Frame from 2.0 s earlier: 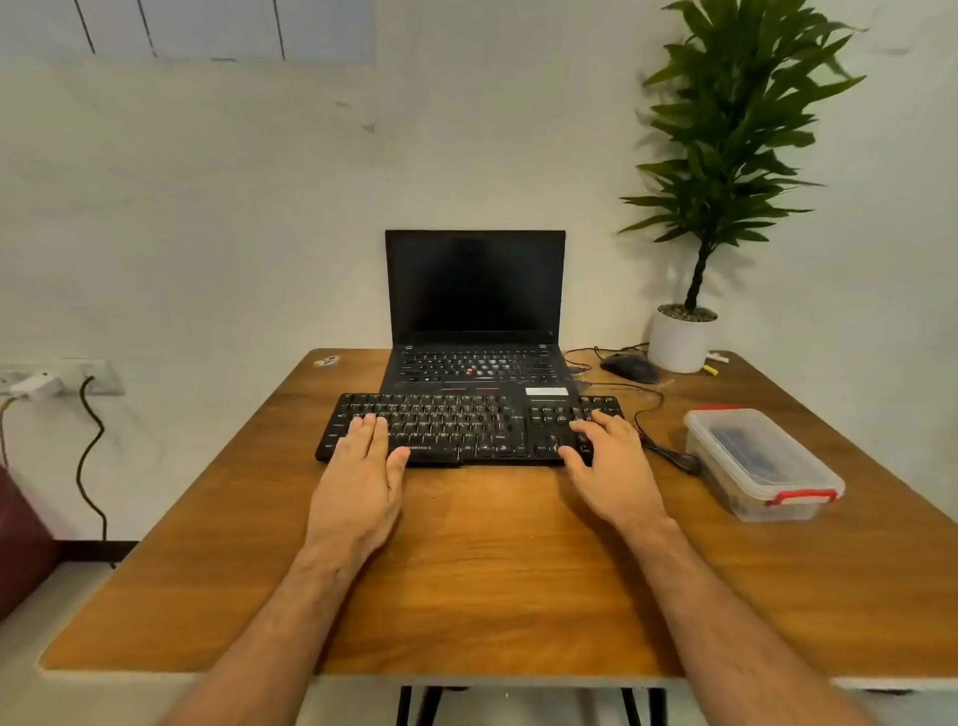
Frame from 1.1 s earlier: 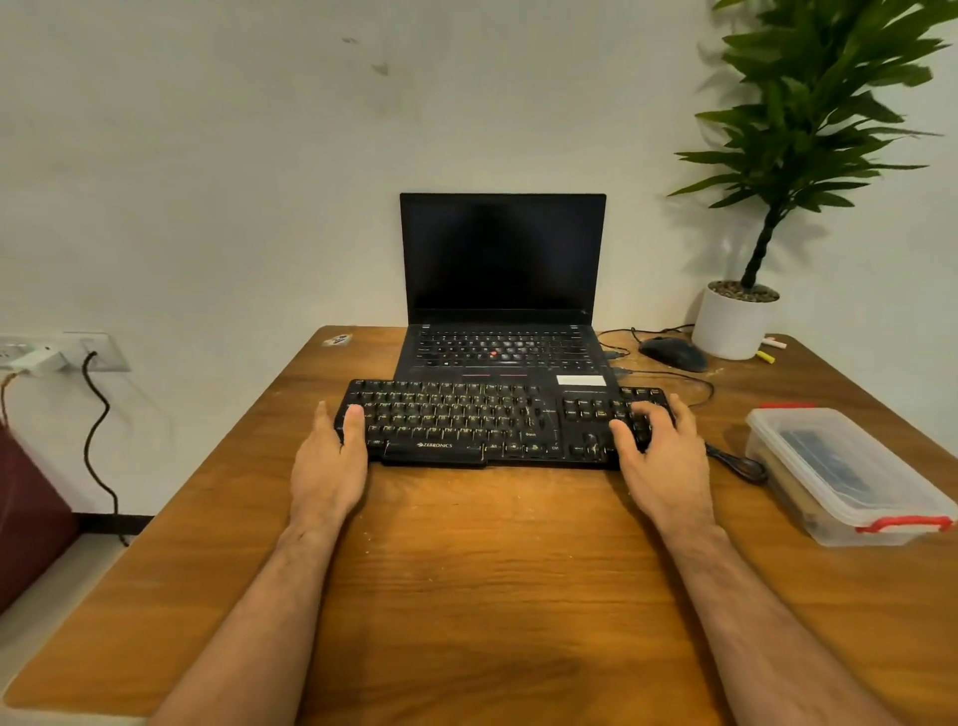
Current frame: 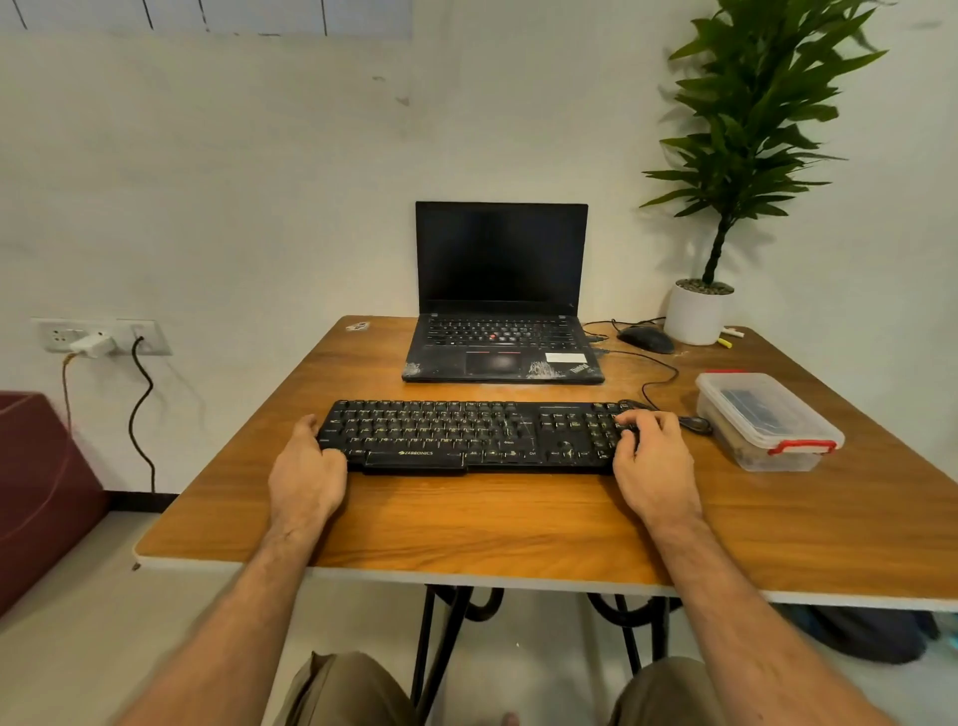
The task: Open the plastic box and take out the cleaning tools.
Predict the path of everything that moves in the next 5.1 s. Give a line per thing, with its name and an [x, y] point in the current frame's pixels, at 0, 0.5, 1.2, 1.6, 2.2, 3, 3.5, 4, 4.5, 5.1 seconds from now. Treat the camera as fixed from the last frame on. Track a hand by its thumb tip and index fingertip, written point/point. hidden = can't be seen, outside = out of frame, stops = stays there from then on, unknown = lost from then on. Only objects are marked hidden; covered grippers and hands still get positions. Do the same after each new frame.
translucent plastic box lid: [765, 409] [765, 409] [765, 409] [766, 398] [764, 401] [799, 375] [866, 426] [848, 434] [876, 438] [876, 438]
black handheld keyboard cleaning brush: hidden hidden hidden hidden hidden [762, 417] [762, 417] [762, 417] [756, 414] [750, 400]
left hand: [325, 456]/[311, 416] [364, 452]/[357, 406] [686, 381]/[691, 358] [730, 387]/[724, 360] [726, 386]/[716, 358] [733, 403]/[723, 381] [734, 407]/[718, 380] [732, 409]/[713, 382] [734, 416]/[730, 383] [739, 412]/[719, 379]
right hand: [628, 428]/[623, 414] [597, 433]/[586, 425] [771, 407]/[760, 384] [799, 420]/[765, 405] [769, 445]/[769, 411] [824, 403]/[820, 397] [897, 443]/[933, 443] [881, 455]/[905, 453] [772, 402]/[781, 398] [742, 395]/[771, 397]

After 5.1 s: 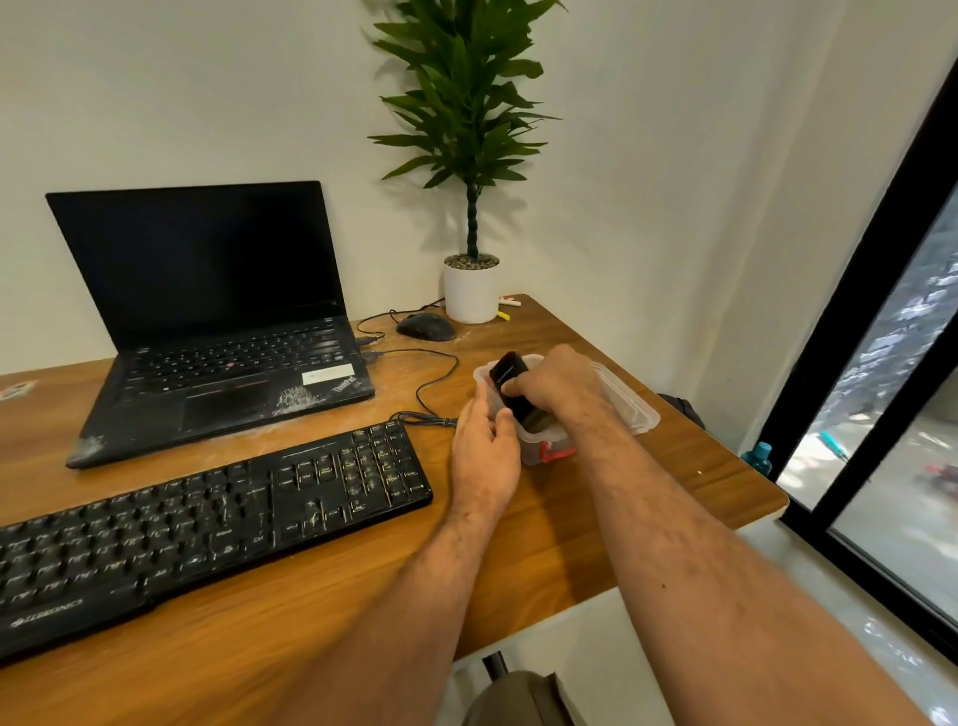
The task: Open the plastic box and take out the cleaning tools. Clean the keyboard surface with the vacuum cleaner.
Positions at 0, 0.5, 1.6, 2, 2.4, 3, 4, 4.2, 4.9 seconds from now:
black handheld keyboard cleaning brush: [515, 385] [436, 361] outside outside outside outside outside outside outside
left hand: [502, 405]/[481, 371] [422, 389]/[404, 357] outside outside outside outside outside outside unknown
right hand: [504, 384]/[532, 378] [434, 365]/[434, 368] outside outside outside outside outside outside outside

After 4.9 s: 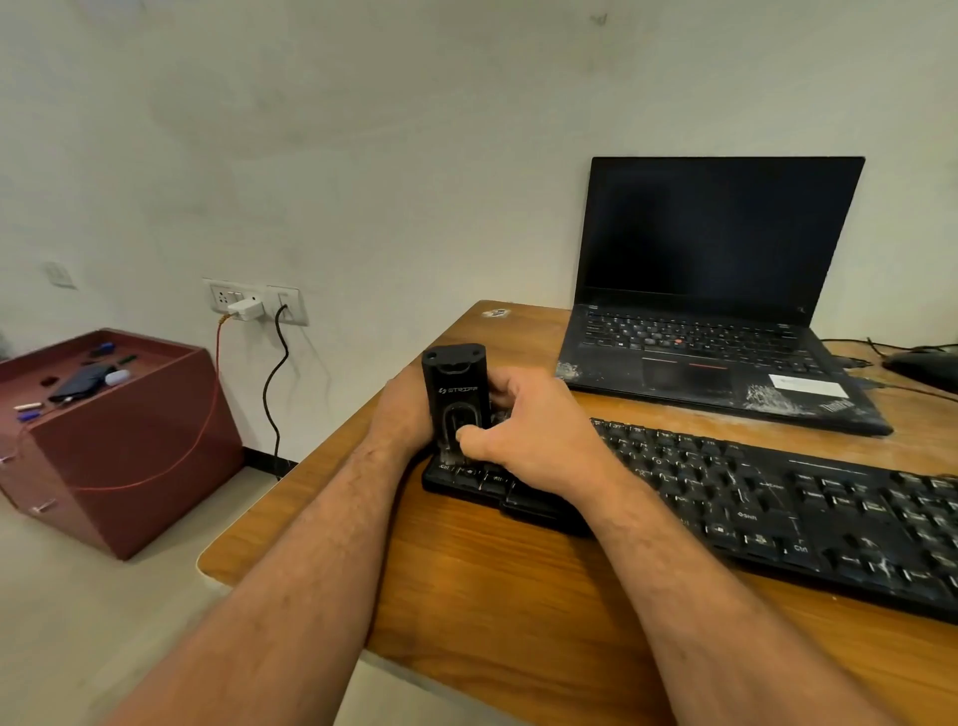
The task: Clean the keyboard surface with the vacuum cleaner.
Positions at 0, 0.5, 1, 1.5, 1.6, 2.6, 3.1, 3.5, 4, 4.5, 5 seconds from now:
black handheld keyboard cleaning brush: [458, 400] [478, 389] [485, 390] [511, 364] [507, 361] [498, 365] [525, 357] [531, 363] [534, 363] [502, 369] [508, 373]
right hand: [458, 436]/[445, 397] [477, 427]/[464, 389] [484, 429]/[473, 391] [505, 395]/[508, 367] [502, 393]/[507, 363] [494, 397]/[495, 366] [516, 386]/[521, 358] [522, 393]/[529, 361] [526, 392]/[532, 366] [498, 401]/[499, 368] [507, 405]/[506, 376]

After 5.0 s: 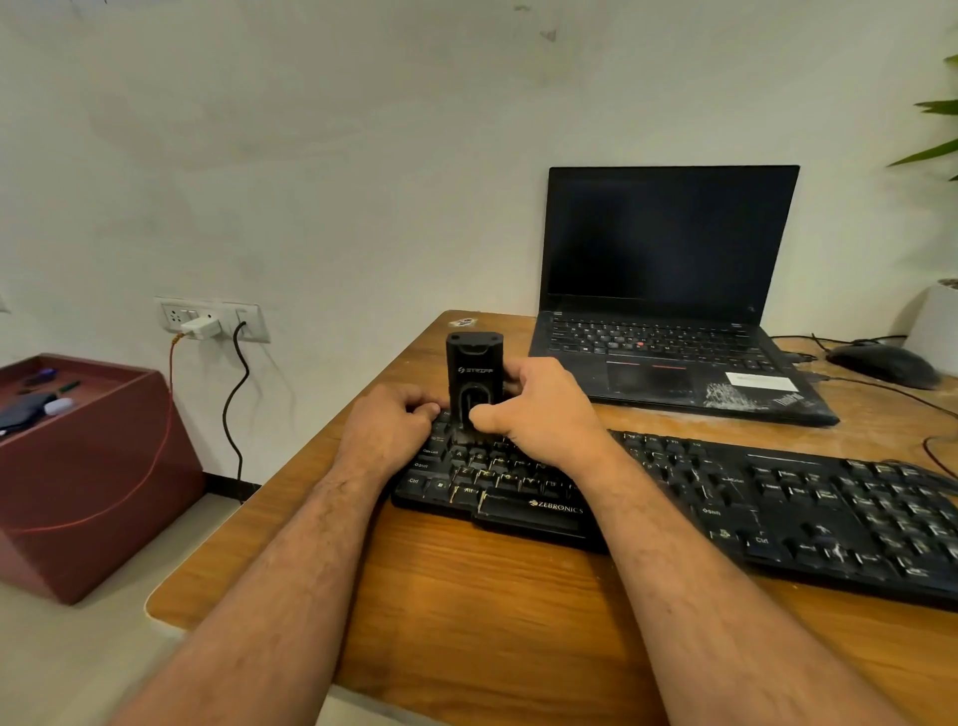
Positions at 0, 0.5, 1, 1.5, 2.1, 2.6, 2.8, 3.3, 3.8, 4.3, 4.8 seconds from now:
black handheld keyboard cleaning brush: [474, 383] [467, 392] [462, 397] [469, 401] [511, 367] [526, 366] [529, 373] [489, 369] [471, 370] [512, 375] [547, 367]
right hand: [474, 415]/[472, 386] [467, 424]/[461, 393] [463, 430]/[452, 397] [471, 441]/[454, 397] [501, 398]/[505, 365] [519, 397]/[521, 368] [519, 401]/[520, 371] [483, 403]/[487, 370] [464, 400]/[471, 371] [507, 404]/[507, 374] [536, 398]/[541, 370]

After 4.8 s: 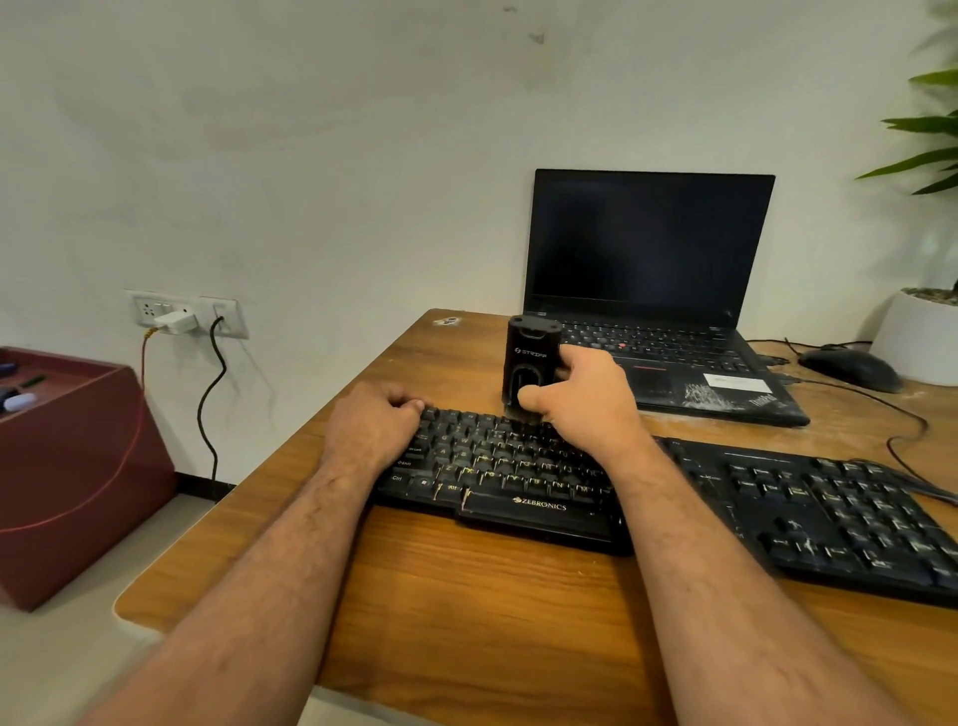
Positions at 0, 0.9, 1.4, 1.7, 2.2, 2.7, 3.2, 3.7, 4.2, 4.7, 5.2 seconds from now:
black handheld keyboard cleaning brush: [531, 365] [498, 369] [456, 370] [455, 371] [463, 376] [464, 382] [448, 403] [449, 413] [446, 421] [461, 403] [477, 386]
left hand: [419, 396]/[427, 398] [418, 398]/[429, 397] [418, 397]/[428, 398] [418, 399]/[427, 398] [417, 398]/[429, 400] [418, 396]/[427, 399] [420, 402]/[425, 417] [414, 400]/[418, 418] [409, 397]/[412, 415] [417, 398]/[426, 409] [417, 401]/[441, 399]
right hand: [520, 396]/[526, 368] [495, 404]/[495, 367] [450, 402]/[456, 370] [452, 405]/[455, 371] [451, 409]/[455, 380] [446, 413]/[455, 393] [451, 439]/[440, 407] [453, 453]/[442, 418] [457, 462]/[438, 428] [463, 441]/[451, 407] [470, 423]/[466, 381]

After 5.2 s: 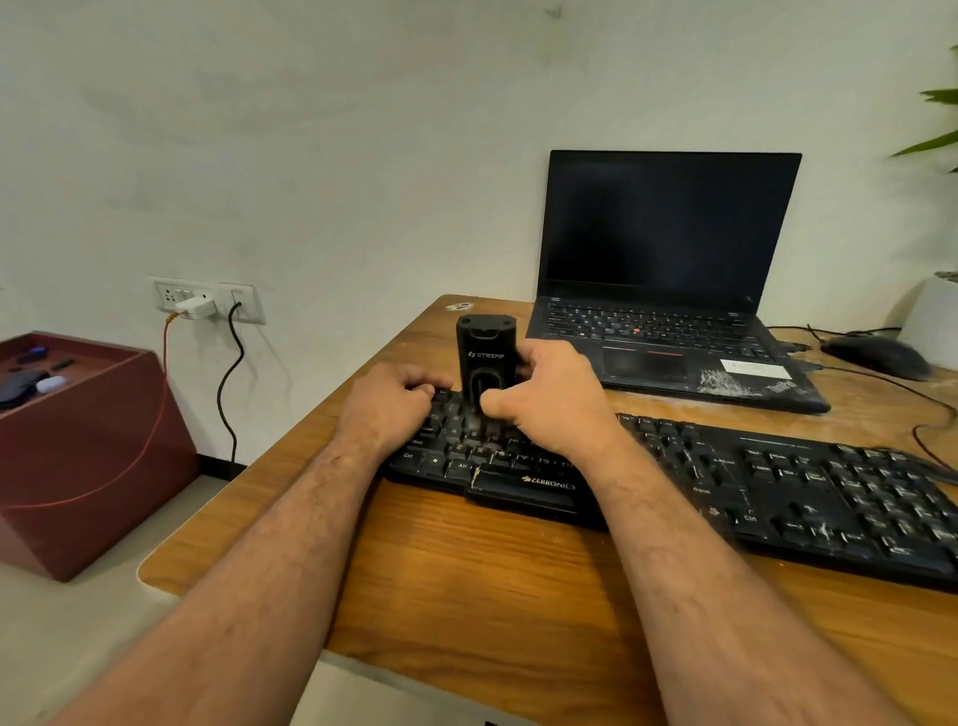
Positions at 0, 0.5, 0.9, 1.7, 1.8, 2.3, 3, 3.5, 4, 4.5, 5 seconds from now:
black handheld keyboard cleaning brush: [488, 367] [489, 357] [491, 347] [525, 349] [533, 343] [527, 348] [520, 358] [512, 366] [501, 375] [481, 390] [485, 391]
left hand: [429, 383]/[452, 381] [420, 392]/[453, 380] [425, 382]/[451, 377] [450, 372]/[445, 382] [450, 372]/[444, 381] [444, 369]/[450, 367] [460, 354]/[468, 380] [456, 348]/[478, 369] [430, 326]/[476, 369] [433, 335]/[474, 368] [438, 343]/[470, 372]
right hand: [481, 403]/[478, 362] [480, 388]/[484, 360] [485, 379]/[491, 354] [512, 377]/[519, 356] [519, 372]/[528, 352] [514, 381]/[519, 353] [511, 392]/[510, 358] [504, 398]/[503, 366] [496, 407]/[488, 366] [480, 425]/[469, 386] [488, 430]/[472, 393]

